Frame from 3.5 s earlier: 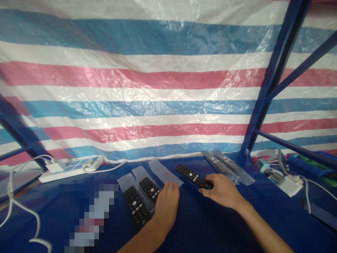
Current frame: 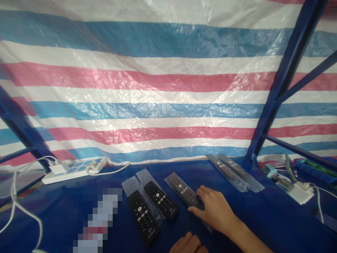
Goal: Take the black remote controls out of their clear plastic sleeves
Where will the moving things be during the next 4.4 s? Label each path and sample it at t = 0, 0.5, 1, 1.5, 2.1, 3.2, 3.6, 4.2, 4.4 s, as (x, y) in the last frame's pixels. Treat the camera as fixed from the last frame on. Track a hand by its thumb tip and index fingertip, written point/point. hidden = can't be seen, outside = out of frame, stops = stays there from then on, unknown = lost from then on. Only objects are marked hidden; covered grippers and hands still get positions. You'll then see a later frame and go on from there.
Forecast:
black remote control: (187, 195) (208, 176) (211, 175) stops
clear plastic sleeve: (187, 195) (208, 176) (213, 177) stops
black remote control: (161, 200) (161, 200) (161, 200) (159, 200) (175, 190) (183, 191) (185, 210) (177, 210) (175, 211)
clear plastic sleeve: (152, 190) (152, 190) (152, 190) (152, 190) (155, 188) (155, 184) (154, 181) (153, 180) (150, 180)
right hand: (191, 206)/(197, 200) (213, 182)/(219, 186) (197, 187)/(199, 184) (170, 218)/(176, 214) (184, 202)/(190, 203) (194, 207)/(202, 210) (204, 225)/(213, 223) (193, 227)/(203, 226) (190, 226)/(201, 228)

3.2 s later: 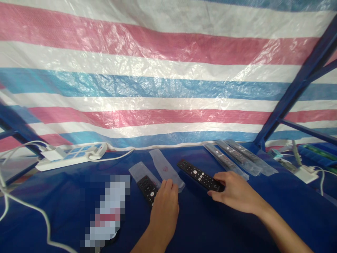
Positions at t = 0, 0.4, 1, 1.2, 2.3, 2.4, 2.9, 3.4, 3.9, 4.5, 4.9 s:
black remote control: (200, 176) (206, 195) (196, 195) (194, 195) (179, 179) (180, 179) (179, 180) (205, 160) (210, 162) stops
clear plastic sleeve: (166, 169) (165, 166) (164, 165) (161, 164) (175, 174) (176, 174) (177, 177) (204, 160) (210, 162) stops
black remote control: (150, 191) (150, 191) (150, 191) (150, 191) (150, 191) (150, 191) (150, 191) (150, 191) (150, 191) (160, 200) (189, 174)
clear plastic sleeve: (144, 179) (144, 179) (144, 179) (144, 179) (144, 179) (144, 179) (144, 179) (144, 179) (144, 179) (144, 179) (152, 191)
left hand: (169, 192)/(176, 194) (169, 182)/(172, 188) (169, 185)/(175, 186) (166, 183)/(171, 185) (187, 193)/(195, 196) (188, 194)/(197, 196) (196, 212)/(203, 212) (196, 222)/(200, 228) (152, 213)/(154, 209) (155, 215)/(159, 215) (171, 209)/(171, 209)
right hand: (211, 191)/(219, 194) (225, 208)/(234, 206) (212, 209)/(222, 209) (208, 209)/(220, 211) (193, 192)/(201, 198) (195, 189)/(202, 196) (183, 181)/(191, 183) (206, 167)/(214, 170) (170, 205)/(182, 201) (171, 211)/(179, 208) (195, 182)/(203, 185)

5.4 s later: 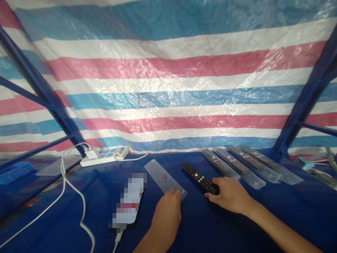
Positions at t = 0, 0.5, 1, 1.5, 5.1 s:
black remote control: (201, 179) (208, 188) (203, 199) (195, 197) (212, 159)
clear plastic sleeve: (165, 180) (163, 175) (164, 173) (160, 171) (213, 161)
left hand: (177, 197)/(181, 203) (173, 187)/(176, 193) (174, 185)/(179, 191) (174, 187)/(180, 190) unknown
right hand: (207, 192)/(215, 191) (219, 200)/(231, 202) (215, 210)/(226, 209) (204, 209)/(212, 208) (203, 175)/(204, 174)

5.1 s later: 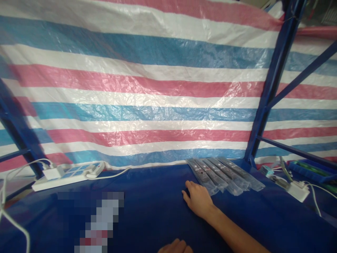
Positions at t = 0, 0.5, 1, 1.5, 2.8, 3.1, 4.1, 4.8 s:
black remote control: (194, 172) (198, 172) (185, 182) (167, 203) (167, 197) (172, 199) (185, 187) (185, 193)
clear plastic sleeve: (194, 174) (198, 172) (184, 181) (167, 203) (166, 196) (169, 193) (154, 178) (150, 204)
right hand: (185, 190)/(186, 188) (199, 178)/(203, 178) (189, 194)/(190, 201) (170, 224)/(179, 234) (186, 194)/(196, 205) (184, 197)/(192, 207) (192, 202)/(199, 205) (195, 206)/(202, 208)

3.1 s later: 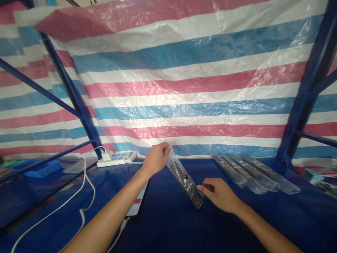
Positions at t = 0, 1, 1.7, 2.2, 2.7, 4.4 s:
black remote control: (229, 171) (229, 171) (229, 171) (229, 171) (229, 171) (224, 166)
clear plastic sleeve: (230, 171) (230, 171) (230, 171) (230, 171) (230, 171) (225, 166)
black remote control: (187, 184) (200, 177) (199, 182) (205, 198) (196, 198) (180, 190)
clear plastic sleeve: (185, 179) (172, 166) (169, 186) (164, 176) (166, 177) (182, 193)
left hand: (170, 148)/(170, 152) (153, 139)/(154, 144) (179, 204)/(179, 209) (173, 183)/(175, 190) (179, 189)/(183, 194) (198, 220)/(204, 227)
right hand: (198, 184)/(206, 194) (207, 191)/(213, 195) (209, 194)/(216, 198) (224, 213)/(235, 211) (209, 211)/(218, 212) (230, 176)/(231, 179)

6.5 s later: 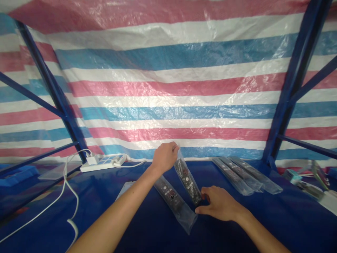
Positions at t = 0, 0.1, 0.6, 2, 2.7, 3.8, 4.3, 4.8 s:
black remote control: (231, 174) (231, 174) (231, 174) (231, 174) (227, 172) (203, 183) (204, 183) (205, 176)
clear plastic sleeve: (233, 176) (233, 176) (233, 176) (233, 176) (228, 174) (205, 184) (206, 184) (206, 176)
black remote control: (189, 183) (187, 183) (187, 182) (186, 188) (186, 193) stops
clear plastic sleeve: (186, 176) (184, 174) (181, 168) (178, 189) (176, 186) (167, 174) stops
left hand: (177, 146)/(175, 153) (176, 144)/(174, 150) (177, 140)/(175, 146) (168, 168)/(168, 171) (165, 162)/(166, 165) (185, 168)/(184, 167) (185, 166)/(186, 169) (191, 146)/(192, 149)
right hand: (197, 209)/(203, 203) (195, 207)/(201, 202) (190, 199)/(193, 194) (196, 204)/(201, 205) (232, 181)/(232, 185) (210, 178)/(219, 188) (212, 176)/(220, 187) (213, 172)/(221, 183)

